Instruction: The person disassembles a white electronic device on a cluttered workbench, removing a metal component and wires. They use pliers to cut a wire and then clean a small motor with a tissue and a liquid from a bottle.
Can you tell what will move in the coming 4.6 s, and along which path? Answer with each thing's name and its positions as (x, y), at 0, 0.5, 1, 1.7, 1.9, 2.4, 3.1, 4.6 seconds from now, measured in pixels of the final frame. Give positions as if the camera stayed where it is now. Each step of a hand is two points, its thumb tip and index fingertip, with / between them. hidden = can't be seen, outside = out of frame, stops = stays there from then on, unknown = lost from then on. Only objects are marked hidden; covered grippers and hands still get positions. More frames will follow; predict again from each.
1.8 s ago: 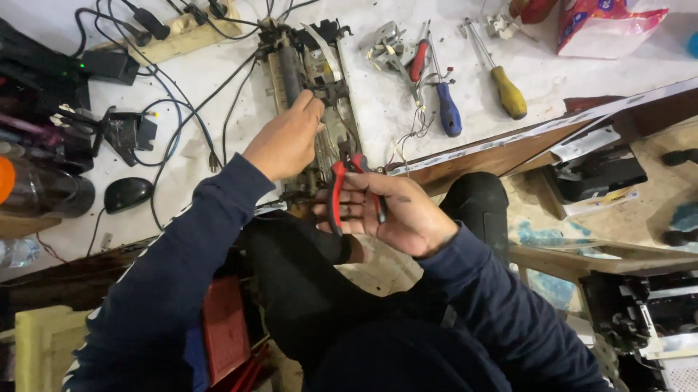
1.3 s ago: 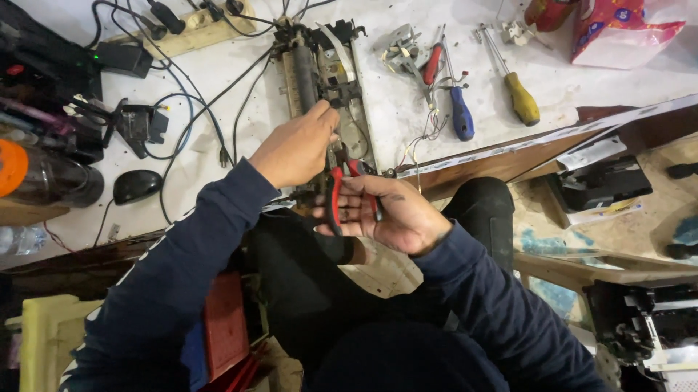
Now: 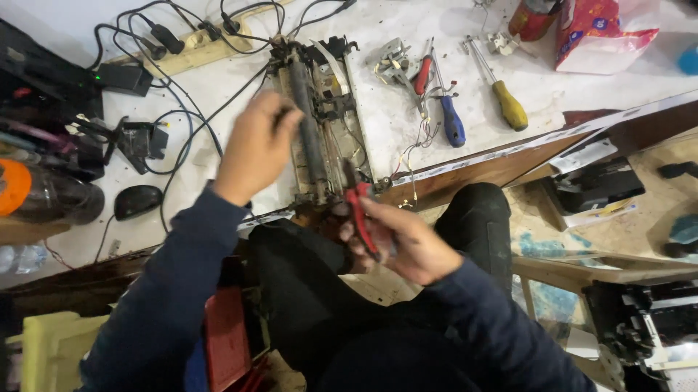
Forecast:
white metal printer assembly with roller: (322, 125) (322, 125) (322, 125) (322, 125) (322, 125) (322, 125) (324, 120) (184, 79)
red and black pliers: (358, 207) (530, 130) (543, 91) (539, 97) stops
small dark printer part: (284, 113) (412, 68) (476, 13) hidden hidden hidden hidden hidden
left hand: (298, 113)/(293, 116) (430, 85)/(420, 77) (493, 22)/(482, 27) (474, 96)/(473, 89) (474, 95)/(471, 90) outside (373, 196)/(368, 180) (88, 111)/(80, 115)
right hand: (361, 197)/(345, 222) (516, 147)/(532, 141) (538, 109)/(564, 84) (578, 107)/(605, 87) (598, 159)/(613, 148) (583, 219)/(585, 209) (403, 191)/(394, 163) (411, 151)/(408, 142)

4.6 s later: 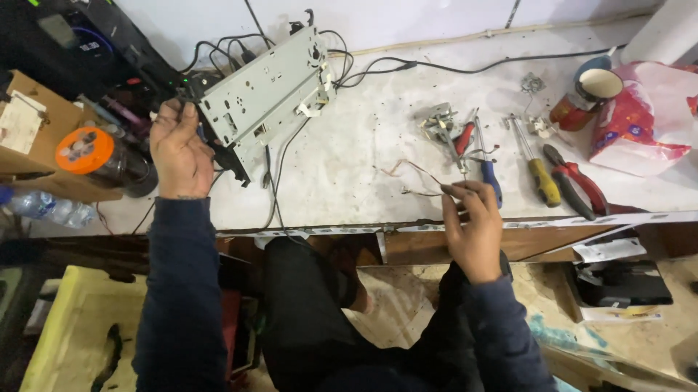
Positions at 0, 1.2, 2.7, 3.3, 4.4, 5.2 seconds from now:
small metal motors with wire harness: (441, 128) (441, 128) (441, 128) (440, 127) (382, 102) (381, 139)
left hand: (191, 104)/(184, 105) (200, 139)/(196, 129) (304, 203)/(303, 208) (385, 203)/(367, 153) (376, 83)/(384, 92) (356, 101)/(363, 111)
right hand: (446, 197)/(445, 188) (447, 226)/(447, 219) (427, 198)/(442, 176) (437, 113)/(444, 112) outside (375, 174)/(404, 126)

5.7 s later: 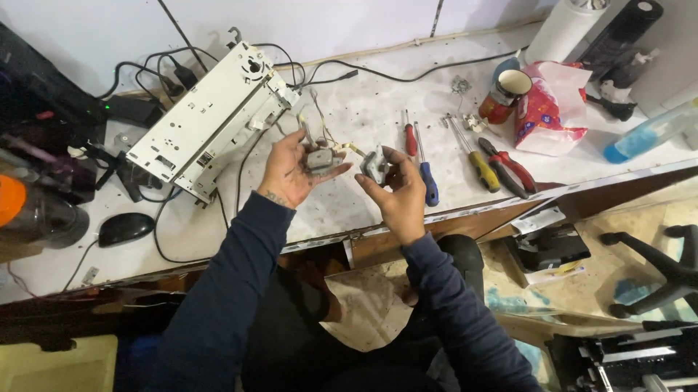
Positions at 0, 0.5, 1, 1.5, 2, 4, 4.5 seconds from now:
small metal motors with wire harness: (347, 159) (358, 154) (354, 155) (356, 158) (332, 146) (337, 163) (337, 163)
white tissue: hidden hidden hidden hidden hidden (527, 103) (373, 122)
left hand: (304, 128)/(324, 143) (353, 150)/(351, 127) (351, 165)/(346, 161) (354, 163)/(345, 159) (377, 164)/(365, 167) (318, 171)/(319, 142) (366, 114)/(366, 115)
right hand: (358, 182)/(386, 153) (354, 165)/(379, 132) (357, 169)/(370, 129) (349, 176)/(365, 136) (554, 116)/(612, 68) (564, 102)/(582, 79) (361, 163)/(361, 144)

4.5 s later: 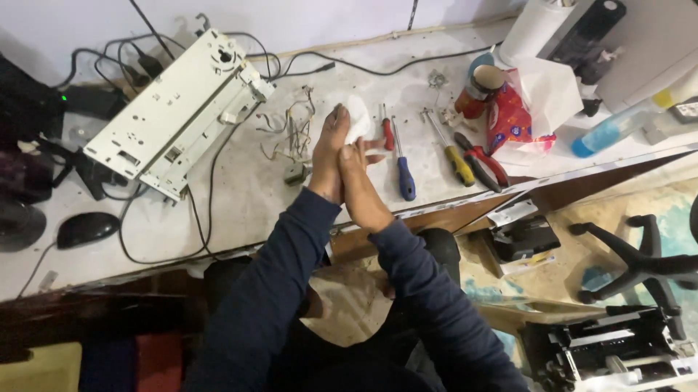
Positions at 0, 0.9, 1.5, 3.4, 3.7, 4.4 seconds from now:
white tissue: (351, 114) (302, 147) (361, 151) (287, 159) (269, 161) (352, 195)
spray bottle of blue liquid: (616, 128) (645, 128) (449, 214) (636, 141) (602, 124) (595, 116)
left hand: (344, 106)/(344, 107) (291, 131)/(277, 108) (363, 159)/(369, 134) (278, 149)/(283, 148) (258, 163)/(260, 161) (347, 177)/(344, 176)
right hand: (340, 156)/(340, 137) (693, 89)/outside (456, 183)/(442, 171) outside (639, 94)/(646, 72) (377, 196)/(373, 175)

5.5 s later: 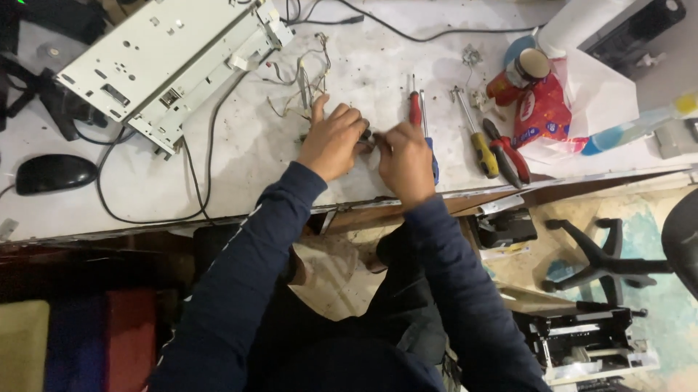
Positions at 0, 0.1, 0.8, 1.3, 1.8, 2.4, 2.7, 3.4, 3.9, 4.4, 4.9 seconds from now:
small metal motors with wire harness: (363, 135) (367, 136) (353, 139) (359, 139) (359, 141) (350, 138) (346, 139) (343, 137) (335, 137) (325, 132) (332, 140)
white tissue: hidden hidden hidden hidden hidden (375, 142) (369, 142) (356, 142) (358, 126) stops
left hand: (361, 145)/(359, 134) (361, 145)/(358, 134) (347, 147)/(349, 132) (359, 151)/(349, 134) (354, 150)/(350, 133) (348, 150)/(353, 139) (327, 142)/(360, 118) (363, 149)/(343, 141) (353, 148)/(342, 133) (348, 150)/(336, 130) (349, 160)/(340, 142)
right hand: (378, 142)/(380, 143) (380, 141)/(379, 140) (358, 139)/(359, 140) (391, 141)/(389, 137) (379, 148)/(372, 149) (376, 146)/(378, 143) (363, 158)/(361, 149) (347, 127)/(349, 119) (355, 110)/(358, 104) (382, 107)/(376, 96) (361, 124)/(367, 109)

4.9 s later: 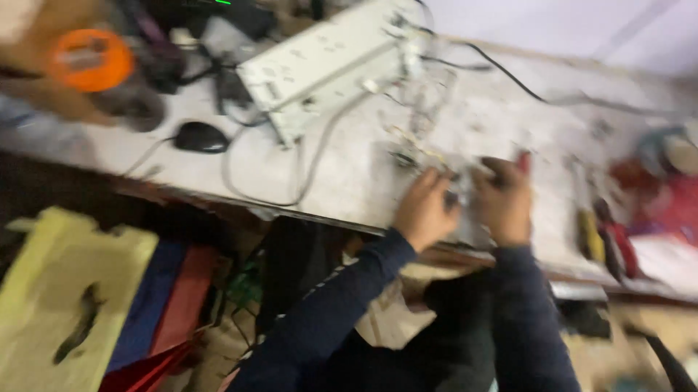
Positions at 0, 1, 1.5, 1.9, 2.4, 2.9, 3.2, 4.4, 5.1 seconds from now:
small metal motors with wire harness: (447, 180) (457, 185) (459, 183) (457, 186) (457, 184) (452, 179) (458, 184) (475, 163) (474, 163)
white tissue: (471, 174) hidden hidden hidden (482, 196) (486, 198) (488, 199) (493, 171) (501, 166)
left hand: (455, 203)/(452, 184) (457, 205)/(456, 178) (453, 116)/(424, 122) (444, 193)/(463, 177) (446, 191)/(447, 179) (443, 186)/(451, 176) (449, 194)/(452, 177) (477, 151)/(489, 138) (483, 170)/(481, 149)
right hand: (476, 172)/(487, 159) (468, 198)/(470, 199) (456, 199)/(470, 194) (481, 201)/(475, 192) (478, 193)/(484, 190) (456, 192)/(459, 186) (489, 205)/(486, 196) (485, 172)/(491, 168) (496, 179)/(492, 171)

